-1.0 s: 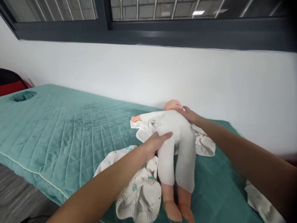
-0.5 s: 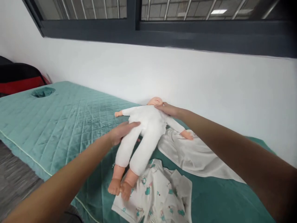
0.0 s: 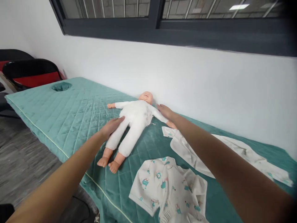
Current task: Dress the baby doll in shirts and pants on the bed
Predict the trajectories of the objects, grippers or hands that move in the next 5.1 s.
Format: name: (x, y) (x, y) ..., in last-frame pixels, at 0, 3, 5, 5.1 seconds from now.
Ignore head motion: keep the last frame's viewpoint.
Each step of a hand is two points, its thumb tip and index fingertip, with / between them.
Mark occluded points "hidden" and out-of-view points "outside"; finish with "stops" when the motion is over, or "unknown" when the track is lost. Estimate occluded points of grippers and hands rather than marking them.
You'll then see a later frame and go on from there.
baby doll: (138, 115) (138, 122) stops

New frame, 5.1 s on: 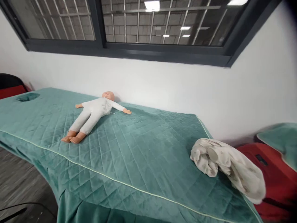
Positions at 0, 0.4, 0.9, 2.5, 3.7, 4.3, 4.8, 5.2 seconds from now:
cream floral baby shirt: hidden hidden hidden (153, 134) (151, 139) (151, 139) (150, 140) (149, 140)
cream floral baby pants: (225, 164) (225, 164) (213, 159) hidden (215, 162) (210, 160) stops

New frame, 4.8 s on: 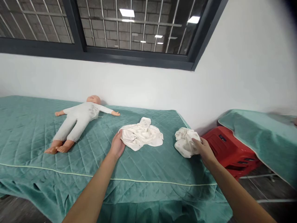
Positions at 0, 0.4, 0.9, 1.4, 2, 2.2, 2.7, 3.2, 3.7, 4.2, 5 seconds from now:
cream floral baby shirt: (142, 135) (141, 135) (136, 146) (143, 135) (141, 142) (141, 143) (141, 143) (141, 135) (141, 132) stops
left hand: (124, 129)/(126, 128) (122, 131)/(123, 132) (150, 117)/(150, 122) (105, 119)/(110, 117) (127, 125)/(127, 125) (134, 134)/(135, 130) (137, 132)/(135, 126) (135, 122)/(133, 116) (137, 120)/(134, 116) (135, 119)/(132, 117) (134, 134)/(135, 131)

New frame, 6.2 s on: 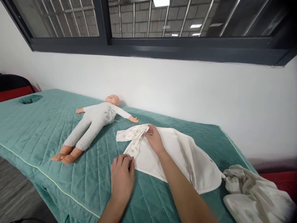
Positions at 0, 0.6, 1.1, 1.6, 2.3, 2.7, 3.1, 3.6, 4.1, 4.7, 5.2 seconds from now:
cream floral baby shirt: (166, 154) (172, 155) (173, 155) (169, 156) (166, 155) (165, 155) (165, 155) (165, 153) (163, 155) (159, 155) (158, 155)
left hand: (133, 160)/(133, 160) (159, 168)/(160, 167) (160, 172)/(161, 164) (139, 152)/(141, 154) (121, 131)/(122, 130) (115, 128)/(117, 123) (119, 128)/(122, 125) (126, 131)/(126, 136) stops
right hand: (145, 132)/(147, 125) (159, 133)/(159, 127) (163, 134)/(160, 128) (157, 127)/(156, 123) (149, 133)/(147, 133) (148, 134)/(146, 133) (147, 136)/(146, 129) (144, 143)/(144, 134) (196, 145)/(198, 151) (194, 148)/(190, 147) (225, 155)/(215, 148)

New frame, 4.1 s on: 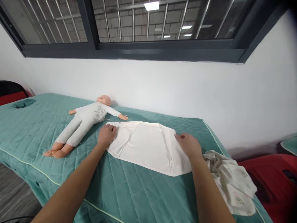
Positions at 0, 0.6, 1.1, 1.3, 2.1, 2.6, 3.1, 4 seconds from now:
cream floral baby shirt: (148, 146) (143, 145) (143, 146) (144, 146) (144, 145) (145, 146) (148, 146) (141, 141)
left hand: (115, 127)/(114, 131) (115, 127)/(114, 131) (114, 127)/(114, 131) (114, 127)/(113, 131) (114, 127)/(113, 131) (113, 127)/(112, 132) (113, 127)/(113, 132) (73, 116)/(72, 115)
right hand: (177, 135)/(179, 140) (172, 136)/(170, 136) (199, 141)/(192, 136) (200, 143)/(195, 136) (155, 142)/(156, 141) (173, 136)/(172, 137) (178, 142)/(180, 138) (112, 109)/(116, 103)

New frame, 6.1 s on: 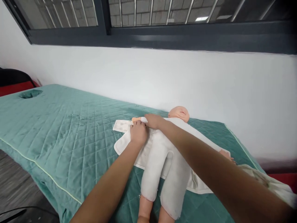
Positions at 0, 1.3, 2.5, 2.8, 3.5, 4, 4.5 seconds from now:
baby doll: (169, 147) (173, 149) (172, 142) (171, 140) (163, 145) (160, 145) (160, 145)
cream floral baby shirt: (144, 152) (144, 150) (140, 147) (141, 147) (149, 135) (156, 140) (154, 141)
left hand: (145, 127)/(145, 126) (139, 127)/(140, 128) (136, 129)/(135, 130) (145, 125)/(144, 129) (169, 122)/(169, 124) (158, 174)/(171, 165) (146, 166)/(152, 162)
right hand: (145, 123)/(145, 119) (144, 127)/(146, 122) (197, 136)/(197, 132) (193, 134)/(194, 130) (177, 135)/(179, 126) (178, 136)/(180, 128) (178, 136)/(181, 128)

